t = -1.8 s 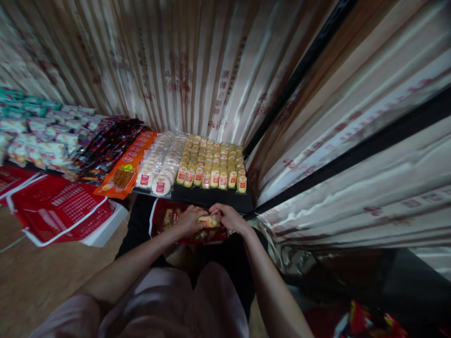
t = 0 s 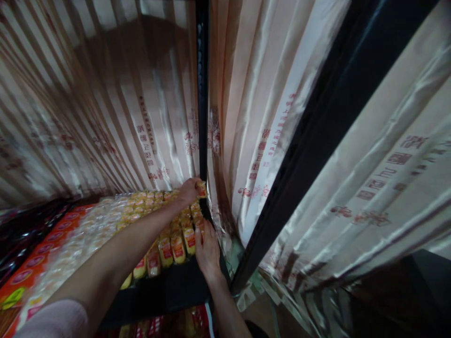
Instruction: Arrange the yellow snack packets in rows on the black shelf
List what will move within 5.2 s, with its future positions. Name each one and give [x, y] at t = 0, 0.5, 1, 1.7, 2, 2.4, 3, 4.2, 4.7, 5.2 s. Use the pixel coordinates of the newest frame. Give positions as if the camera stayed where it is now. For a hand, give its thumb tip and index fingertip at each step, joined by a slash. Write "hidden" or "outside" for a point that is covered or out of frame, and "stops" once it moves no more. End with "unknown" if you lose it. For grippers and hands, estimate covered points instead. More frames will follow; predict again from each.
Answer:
yellow snack packet: [201, 189] [202, 198] [202, 199] [201, 200] [201, 200] [201, 200] hidden hidden hidden hidden
yellow snack packet: [190, 241] [190, 241] [190, 241] [191, 241] [190, 239] [188, 232] [202, 203] stops
yellow snack packet: [201, 241] [201, 241] [201, 241] [201, 241] [201, 241] [201, 241] [201, 241] [201, 241] [202, 236] [197, 220]
left hand: [199, 189]/[201, 184] [199, 195]/[201, 195] unknown
right hand: [199, 230]/[202, 220] [197, 231]/[201, 219] [196, 231]/[202, 220] [207, 231]/[208, 220] [200, 234]/[201, 223] [199, 232]/[201, 221] [201, 227]/[206, 214] [210, 222]/[210, 213] [208, 239]/[205, 228] [200, 226]/[202, 212]

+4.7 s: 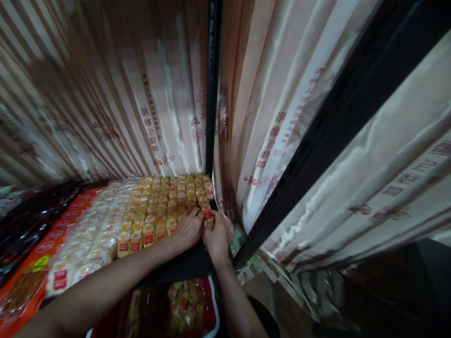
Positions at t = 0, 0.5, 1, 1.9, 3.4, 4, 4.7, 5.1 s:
yellow snack packet: [208, 218] [204, 203] [206, 186] [210, 187] [207, 191] [207, 191] hidden hidden
yellow snack packet: hidden hidden hidden hidden hidden [205, 211] [211, 201] [214, 199]
left hand: [200, 222]/[204, 221] [199, 194]/[202, 195] [205, 176]/[207, 178] [209, 181]/[210, 183] [205, 197]/[206, 200] [200, 212]/[200, 212] [208, 197]/[207, 192] [211, 194]/[211, 188]
right hand: [214, 221]/[211, 211] [207, 209]/[209, 196] [209, 195]/[215, 183] [210, 199]/[216, 188] [211, 206]/[211, 194] [208, 223]/[211, 207] [213, 213]/[220, 200] [214, 216]/[219, 202]

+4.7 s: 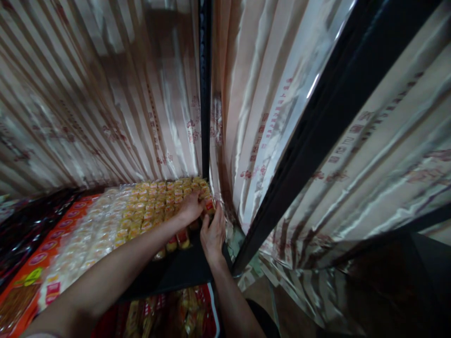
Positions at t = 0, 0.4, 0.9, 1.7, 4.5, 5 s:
right hand: [210, 216]/[217, 202] [211, 219]/[216, 204] [203, 225]/[206, 210] [206, 224]/[208, 208] unknown

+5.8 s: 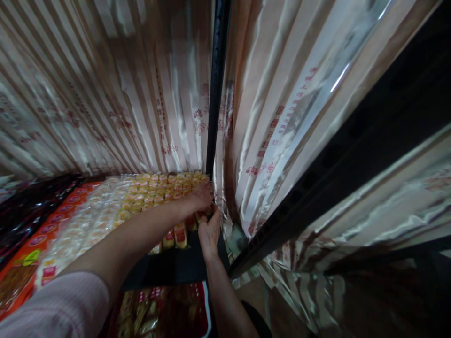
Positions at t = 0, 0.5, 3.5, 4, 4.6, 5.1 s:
yellow snack packet: hidden hidden [159, 313] [147, 318] [164, 296] [183, 267]
left hand: [210, 203]/[209, 200] [213, 212]/[216, 207] [149, 329]/[154, 316] [140, 328]/[142, 315] [153, 312]/[165, 297] [181, 284]/[181, 270]

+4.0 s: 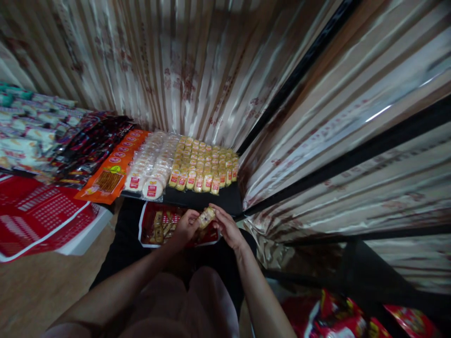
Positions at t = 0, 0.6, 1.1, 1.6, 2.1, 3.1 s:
yellow snack packet: [206, 218] [216, 211] [221, 203] [230, 194] [230, 190] [224, 183]
left hand: [201, 221]/[199, 217] [213, 215]/[212, 213] [223, 210]/[220, 204] [227, 195]/[227, 186] [228, 193]/[230, 181] [222, 196]/[227, 186]
right hand: [216, 212]/[210, 206] [222, 211]/[221, 203] [225, 210]/[226, 203] [234, 200]/[234, 194] [233, 196]/[232, 190] [229, 189]/[228, 186]

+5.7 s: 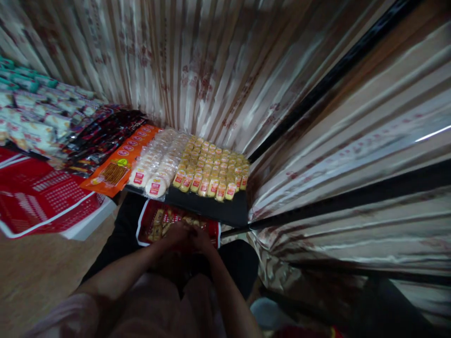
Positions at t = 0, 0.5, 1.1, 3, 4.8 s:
yellow snack packet: hidden [196, 230] [218, 207] [238, 201] [242, 193]
right hand: [193, 235]/[187, 228] [195, 242]/[196, 230] [220, 219]/[225, 209] [240, 207]/[244, 196] unknown

